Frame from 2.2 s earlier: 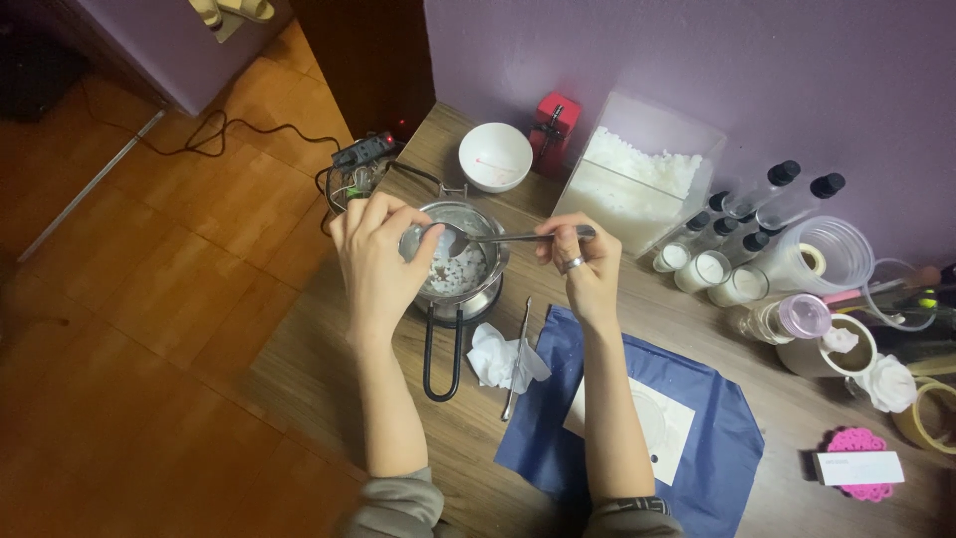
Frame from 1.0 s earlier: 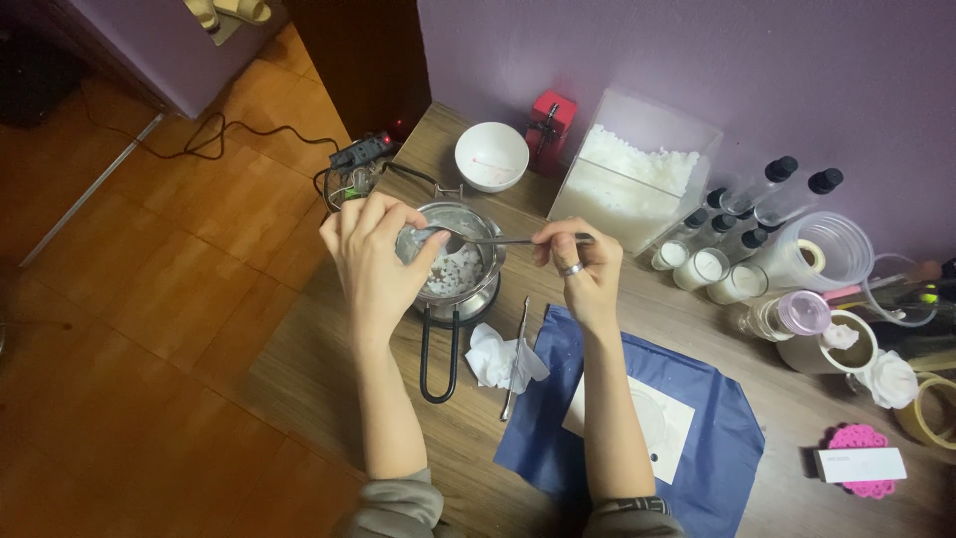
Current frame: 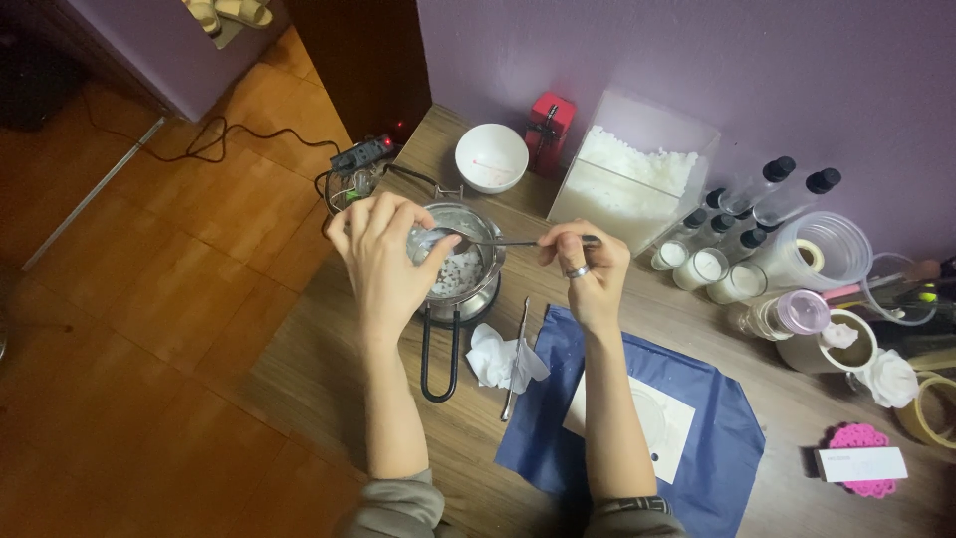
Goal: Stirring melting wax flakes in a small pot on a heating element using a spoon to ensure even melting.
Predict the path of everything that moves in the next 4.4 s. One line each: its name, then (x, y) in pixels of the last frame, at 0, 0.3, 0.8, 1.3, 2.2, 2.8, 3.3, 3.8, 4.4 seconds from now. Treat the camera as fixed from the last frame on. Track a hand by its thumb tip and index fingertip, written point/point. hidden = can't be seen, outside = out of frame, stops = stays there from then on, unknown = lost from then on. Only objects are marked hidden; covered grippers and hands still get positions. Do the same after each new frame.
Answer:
metal spoon: (515, 242) (514, 241) (519, 239) (534, 233) (520, 241) (524, 240) (528, 238) (537, 232) (535, 235)
left hand: (454, 241)/(432, 231) (451, 236)/(431, 229) (439, 231)/(437, 224) (430, 227)/(430, 225) (443, 227)/(425, 230) (438, 230)/(428, 227) (435, 228)/(427, 233) (434, 234)/(430, 236) (438, 253)/(435, 251)
right hand: (563, 229)/(540, 242) (561, 231)/(539, 244) (564, 236)/(543, 245) (589, 225)/(565, 235) (563, 242)/(541, 249) (570, 241)/(547, 246) (570, 242)/(548, 247) (590, 239)/(562, 240) (594, 234)/(565, 241)

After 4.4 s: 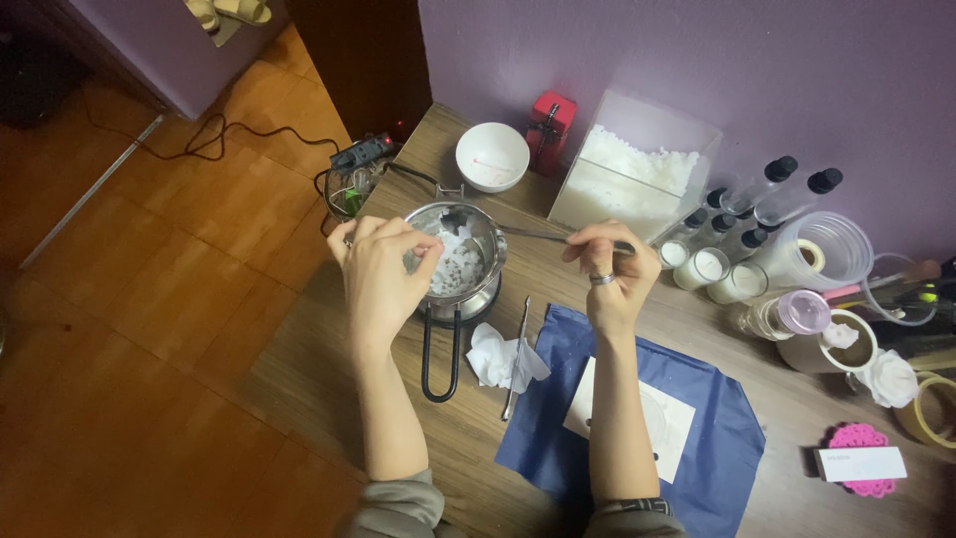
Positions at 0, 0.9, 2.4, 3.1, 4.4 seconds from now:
left hand: (439, 252)/(437, 250) (444, 234)/(439, 234) (458, 232)/(436, 226) (450, 232)/(443, 223) (436, 244)/(443, 238)
right hand: (596, 234)/(568, 241) (577, 235)/(554, 246) (586, 235)/(559, 243) (597, 239)/(568, 244) (600, 235)/(576, 243)

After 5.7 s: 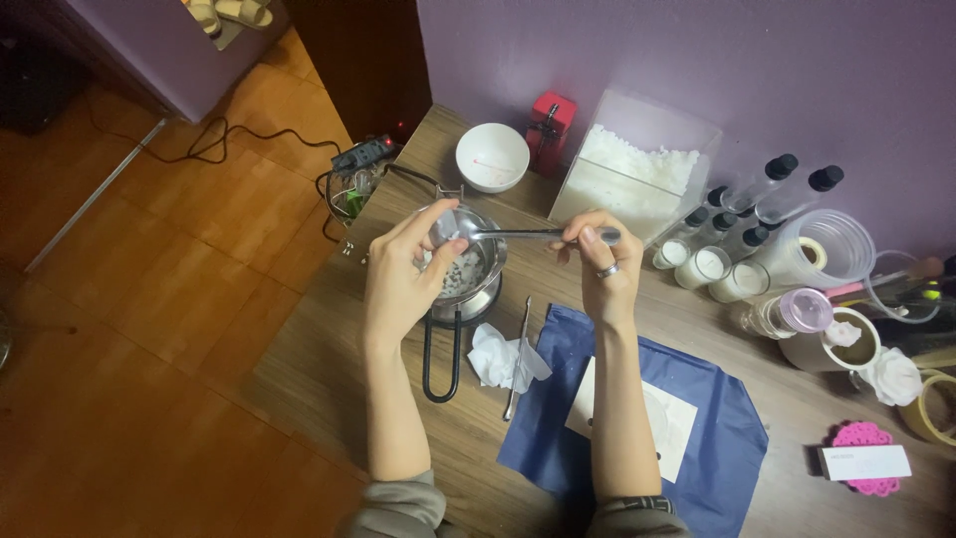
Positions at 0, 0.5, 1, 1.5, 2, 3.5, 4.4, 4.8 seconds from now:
left hand: (464, 243)/(456, 206) (456, 238)/(461, 210) (434, 227)/(431, 222) (433, 238)/(432, 235) (470, 255)/(443, 204) (437, 235)/(441, 243) (426, 230)/(439, 229) (423, 232)/(428, 254)
right hand: (586, 227)/(566, 234) (587, 225)/(568, 234) (581, 227)/(564, 236) (589, 227)/(568, 235) (586, 219)/(567, 227) (609, 219)/(589, 229) (600, 221)/(580, 233) (598, 222)/(578, 233)

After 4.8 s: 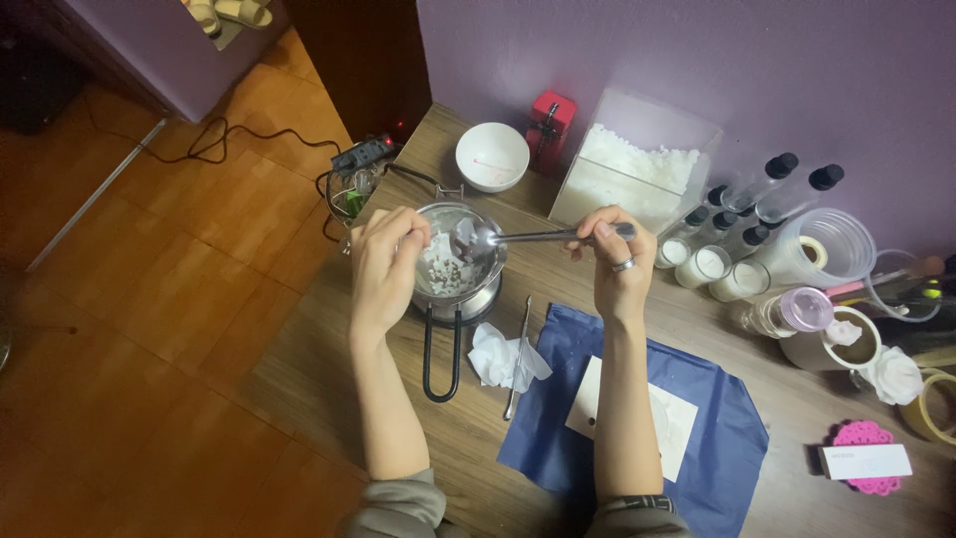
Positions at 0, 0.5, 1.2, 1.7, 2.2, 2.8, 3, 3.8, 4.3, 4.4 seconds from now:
left hand: (422, 232)/(428, 253) (435, 226)/(441, 243) (430, 240)/(448, 245) (435, 236)/(438, 264) (435, 229)/(446, 221) (466, 249)/(463, 206) (459, 245)/(467, 210) (472, 249)/(467, 203) (459, 244)/(473, 219) (450, 237)/(468, 222)
right hand: (598, 222)/(578, 232) (602, 222)/(583, 233) (615, 222)/(593, 231) (617, 222)/(597, 232) (611, 219)/(590, 231) (603, 220)/(583, 231) (610, 216)/(590, 227) stops

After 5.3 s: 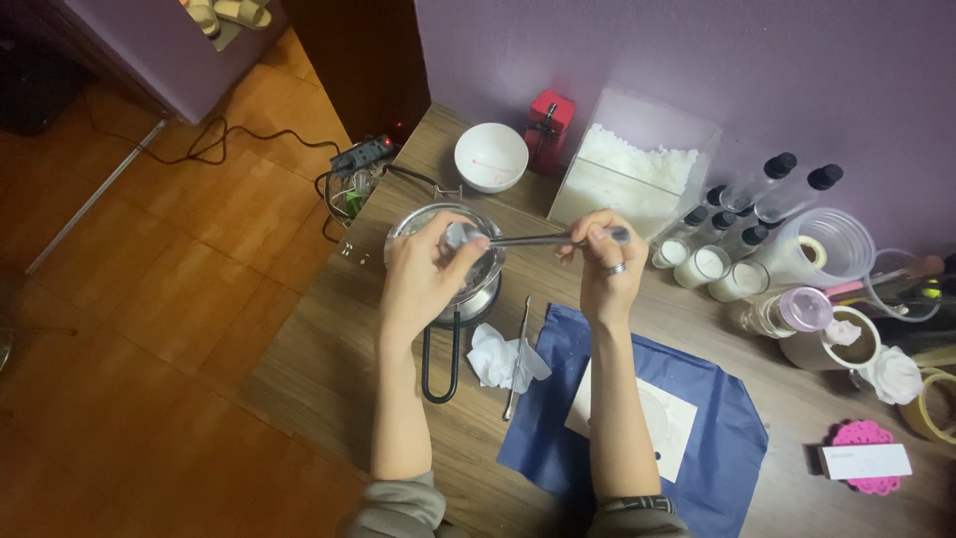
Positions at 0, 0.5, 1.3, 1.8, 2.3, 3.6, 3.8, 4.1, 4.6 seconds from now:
left hand: (486, 243)/(478, 230) (478, 232)/(478, 237) (452, 226)/(476, 232) (438, 212)/(449, 234) (424, 221)/(439, 222) (452, 227)/(460, 255) (435, 217)/(446, 245) (436, 232)/(447, 235) (443, 241)/(439, 250)
right hand: (592, 226)/(574, 237) (593, 223)/(573, 235) (599, 224)/(578, 238) (609, 225)/(589, 236) (591, 222)/(572, 234) (605, 218)/(586, 230) (612, 221)/(592, 230) (619, 220)/(599, 230) (622, 222)/(601, 232)

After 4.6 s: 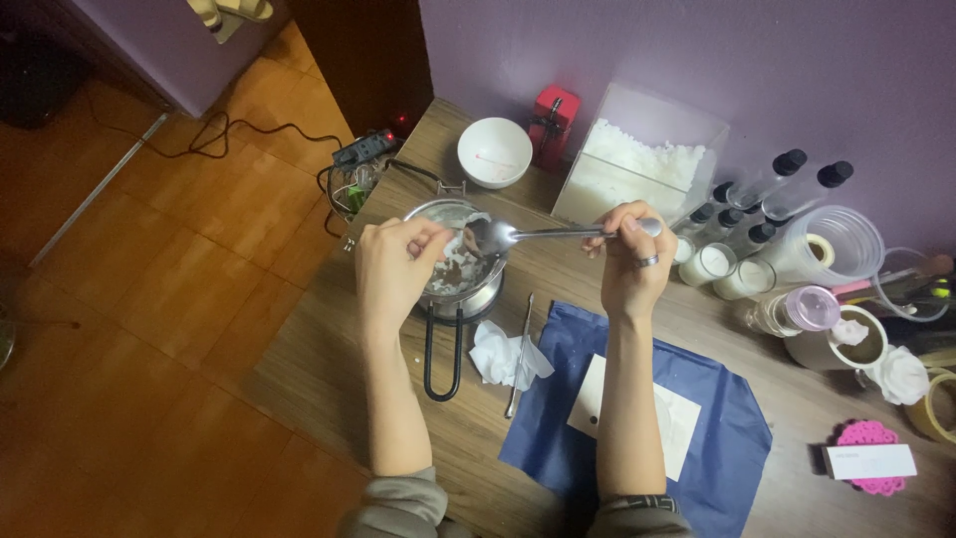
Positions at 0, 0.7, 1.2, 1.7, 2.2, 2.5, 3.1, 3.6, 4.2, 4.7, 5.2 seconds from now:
metal spoon: (556, 233) (554, 232) (585, 200) (607, 140) (661, 146) (657, 144) (514, 172) (523, 244) (519, 243) (513, 235) (522, 232)
left hand: (446, 237)/(442, 247) (447, 247)/(457, 229) (433, 193)/(443, 169) (446, 261)/(446, 254) (461, 248)/(458, 254) (446, 203)/(450, 208) (400, 197)/(395, 192) (420, 251)/(431, 247) (426, 248)/(432, 253) (417, 235)/(419, 240) (407, 247)/(405, 213)
right hand: (628, 219)/(606, 230) (617, 219)/(597, 230) (648, 188)/(628, 196) (674, 133)/(656, 143) (736, 152)/(715, 164) (727, 145)/(707, 156) (576, 152)/(565, 161) (593, 226)/(573, 228) (582, 219)/(561, 226) (574, 218)/(558, 225) (589, 217)/(569, 222)

